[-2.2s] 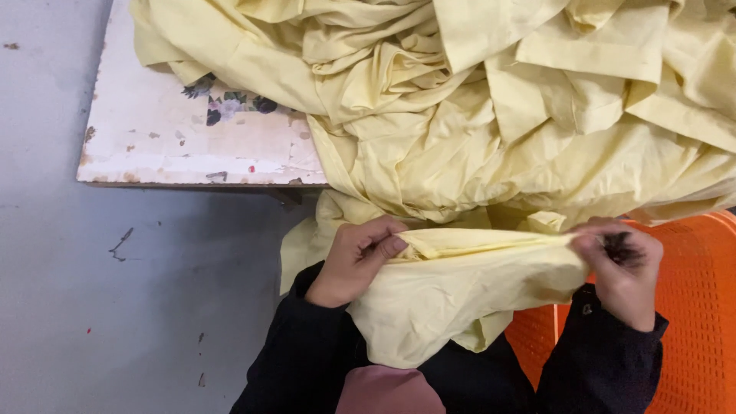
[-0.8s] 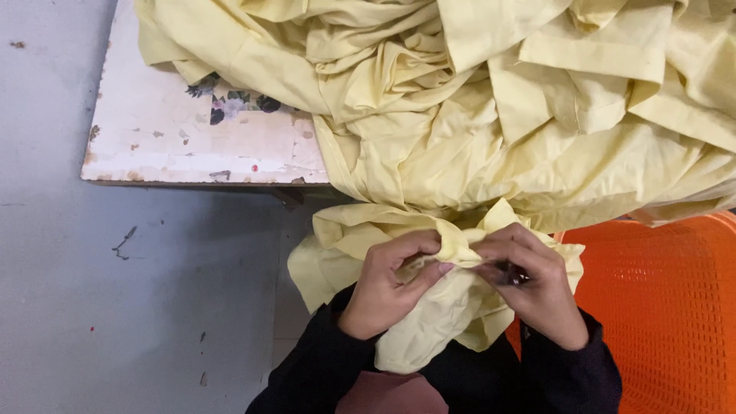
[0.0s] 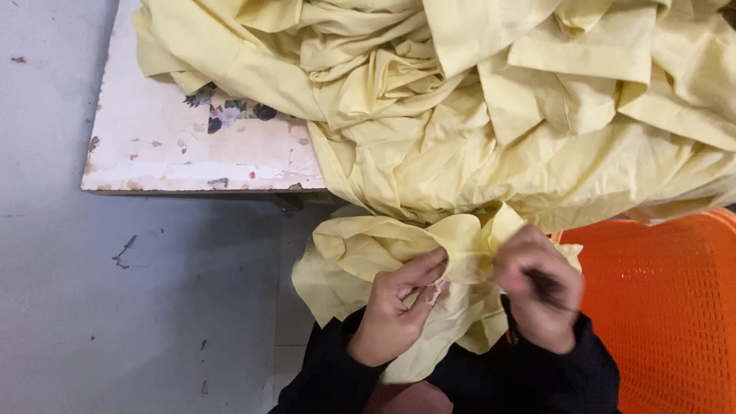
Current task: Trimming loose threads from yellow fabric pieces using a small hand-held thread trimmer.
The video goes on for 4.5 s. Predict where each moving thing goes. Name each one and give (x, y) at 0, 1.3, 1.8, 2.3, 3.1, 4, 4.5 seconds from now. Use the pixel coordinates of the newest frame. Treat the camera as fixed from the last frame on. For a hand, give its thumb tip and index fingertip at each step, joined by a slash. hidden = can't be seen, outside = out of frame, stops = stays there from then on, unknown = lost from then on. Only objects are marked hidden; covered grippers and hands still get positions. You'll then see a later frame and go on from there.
yellow fabric garment: (443, 276) (442, 272) (443, 269) (444, 271) (445, 272) (445, 260) (438, 268)
small black thread snips: (543, 285) (481, 269) (474, 271) (501, 278) (527, 271) (457, 288) (508, 255)
left hand: (443, 288)/(443, 252) (432, 290)/(442, 268) (437, 296)/(441, 259) (442, 304)/(458, 275) (446, 271)/(450, 271) (439, 274)/(428, 280) (459, 289)/(447, 292)
right hand: (503, 273)/(505, 286) (471, 270)/(486, 262) (464, 273)/(474, 265) (479, 285)/(500, 264) (487, 262)/(496, 266) (463, 278)/(454, 288) (465, 262)/(470, 248)

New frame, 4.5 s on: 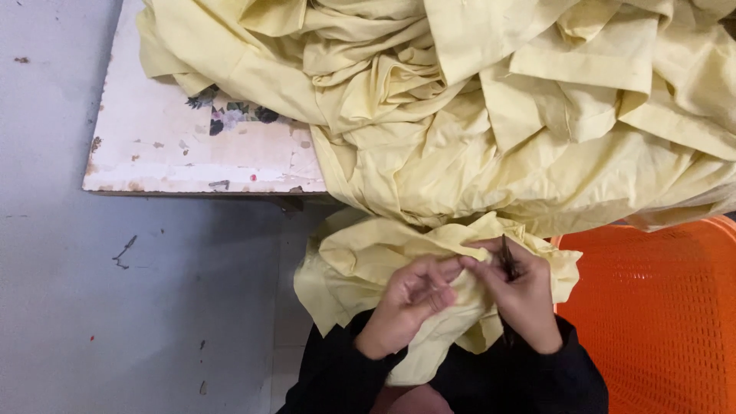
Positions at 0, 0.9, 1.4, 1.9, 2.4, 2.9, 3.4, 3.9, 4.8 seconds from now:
yellow fabric garment: (437, 270) (427, 289) (432, 294) (434, 296) (441, 293) (431, 295) (424, 276) (443, 291) (436, 277)
small black thread snips: (507, 259) (494, 251) (528, 259) (597, 214) (537, 232) (527, 240) (501, 272) (527, 248) (522, 249)
left hand: (458, 292)/(446, 294) (380, 234)/(375, 264) (380, 228)/(398, 240) (417, 263)/(396, 264) (394, 284)/(403, 271) (397, 249)/(380, 235) (363, 202)/(348, 198) (401, 260)/(408, 251) (343, 250)/(339, 260)
right hand: (464, 264)/(470, 251) (454, 239)/(452, 233) (481, 249)/(480, 247) (557, 203)/(547, 217) (492, 227)/(488, 232) (476, 219)/(472, 217) (471, 265)/(465, 258) (501, 247)/(489, 267) (500, 244)/(487, 254)

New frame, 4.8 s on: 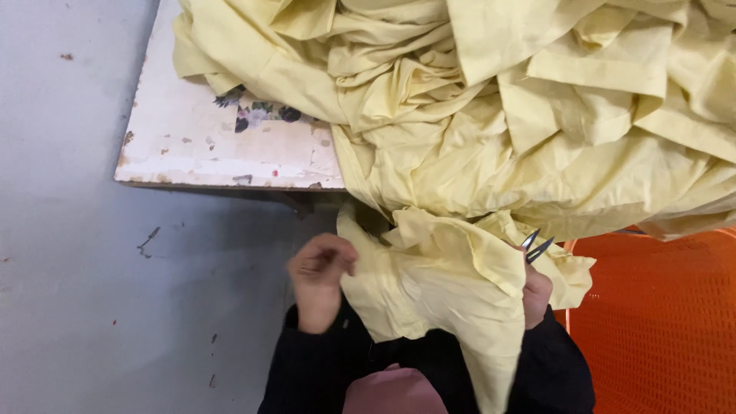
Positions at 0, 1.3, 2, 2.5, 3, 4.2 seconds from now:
yellow fabric garment: (449, 276) (445, 255) (425, 268) (429, 278) (441, 287) (460, 276)
small black thread snips: (534, 250) (422, 297) (489, 308) (496, 247) (515, 270) (667, 317)
left hand: (359, 246)/(354, 256) (401, 289)/(399, 298) (313, 241)/(298, 235) (363, 240)/(358, 243) (409, 268)/(404, 250) (344, 266)/(352, 243)
right hand: (513, 245)/(499, 255) (423, 280)/(404, 289) (488, 330)/(460, 298) (474, 241)/(480, 233) (483, 252)/(481, 248) (642, 286)/(626, 280)

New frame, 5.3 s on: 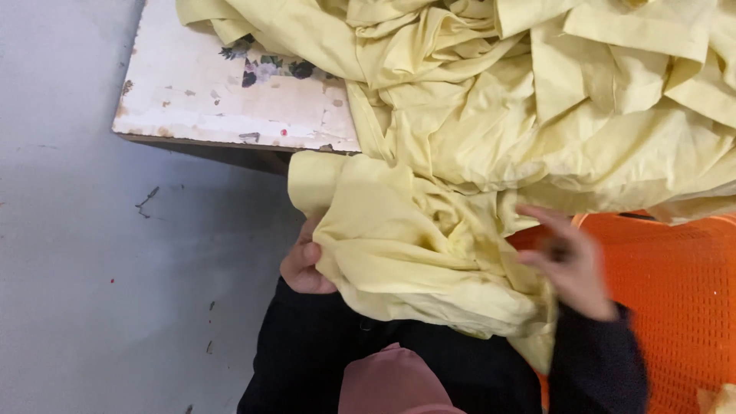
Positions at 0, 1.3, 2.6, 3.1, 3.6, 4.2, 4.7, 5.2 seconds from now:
yellow fabric garment: (425, 253) (471, 251) (471, 236) (475, 230) (474, 231) (476, 231) (462, 248) (460, 246)
small black thread snips: (557, 248) (620, 217) (482, 245) (465, 263) (467, 266) (512, 276) (542, 246) (556, 256)
left hand: (311, 249)/(323, 219) (469, 250)/(446, 238) (436, 220)/(431, 227) (439, 238)/(438, 247) (443, 249)/(439, 253) (451, 265)/(443, 266) (357, 188)/(327, 154) (417, 247)/(434, 242)
right hand: (512, 257)/(519, 220) (574, 184)/(576, 168) (488, 263)/(461, 229) (479, 259)/(454, 254) (475, 261)/(460, 258) (482, 275)/(487, 240) (513, 228)/(518, 229) (516, 232)/(530, 206)

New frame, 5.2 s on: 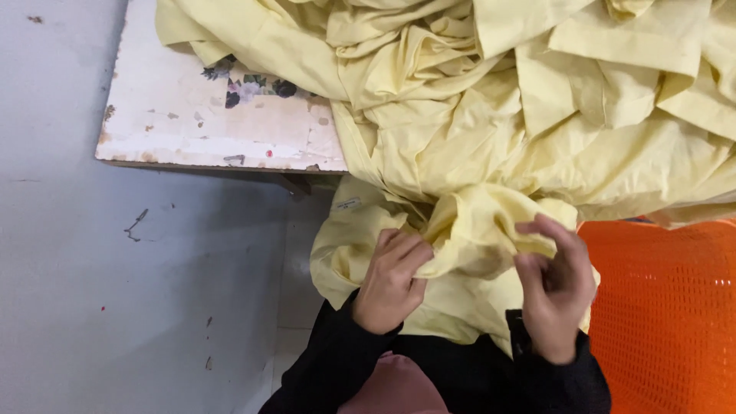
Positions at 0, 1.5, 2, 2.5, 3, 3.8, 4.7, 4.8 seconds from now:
yellow fabric garment: (454, 265) (466, 254) (451, 264) (437, 265) (428, 265) (449, 260) (457, 246) (451, 250)
small black thread snips: (552, 276) (480, 284) (522, 245) (532, 276) (581, 243) (500, 266) (443, 287) (458, 325)
left hand: (410, 265)/(427, 261) (433, 256)/(451, 247) (428, 277)/(423, 256) (343, 258)/(347, 246) (342, 272)/(339, 267) (436, 269)/(429, 242) (358, 214)/(382, 177) (339, 213)/(364, 175)
right hand: (511, 250)/(524, 223) (466, 284)/(482, 272) (500, 237)/(496, 220) (503, 261)/(506, 245) (544, 216)/(556, 225) (474, 238)/(464, 239) (409, 290)/(410, 276) (415, 324)/(417, 318)

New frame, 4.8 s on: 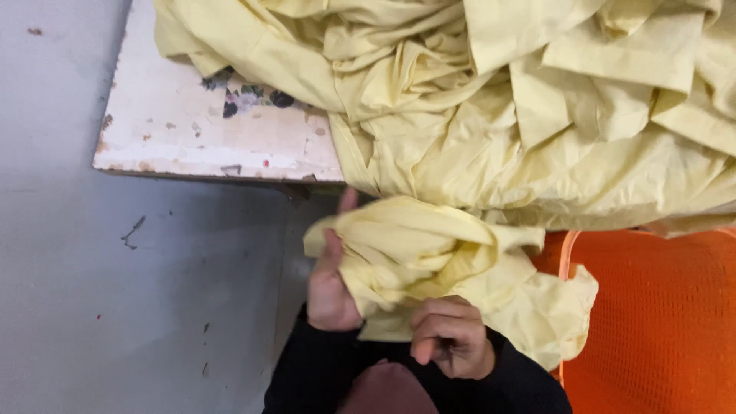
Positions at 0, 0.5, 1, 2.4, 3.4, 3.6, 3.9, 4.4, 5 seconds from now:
yellow fabric garment: (443, 267) (439, 270) (430, 268) (418, 267) (392, 264) (383, 268) (382, 264) (409, 245) (400, 250)
small black thread snips: (449, 343) (457, 341) (466, 314) (533, 258) (481, 251) (544, 261) (512, 268) (565, 267) (471, 275)
left hand: (331, 230)/(356, 191) (311, 236)/(322, 194) (330, 250)/(348, 205) (291, 217)/(314, 205) (222, 252)/(254, 205) (232, 259)/(246, 211) (238, 272)/(231, 223) (261, 236)/(255, 217) (248, 240)/(247, 224)
right hand: (405, 342)/(408, 335) (412, 334)/(415, 330) (419, 300)/(420, 298) (502, 251)/(501, 238) (466, 247)/(463, 240) (499, 247)/(507, 241) (484, 263)/(484, 249) (524, 250)/(530, 247) (454, 265)/(448, 247)

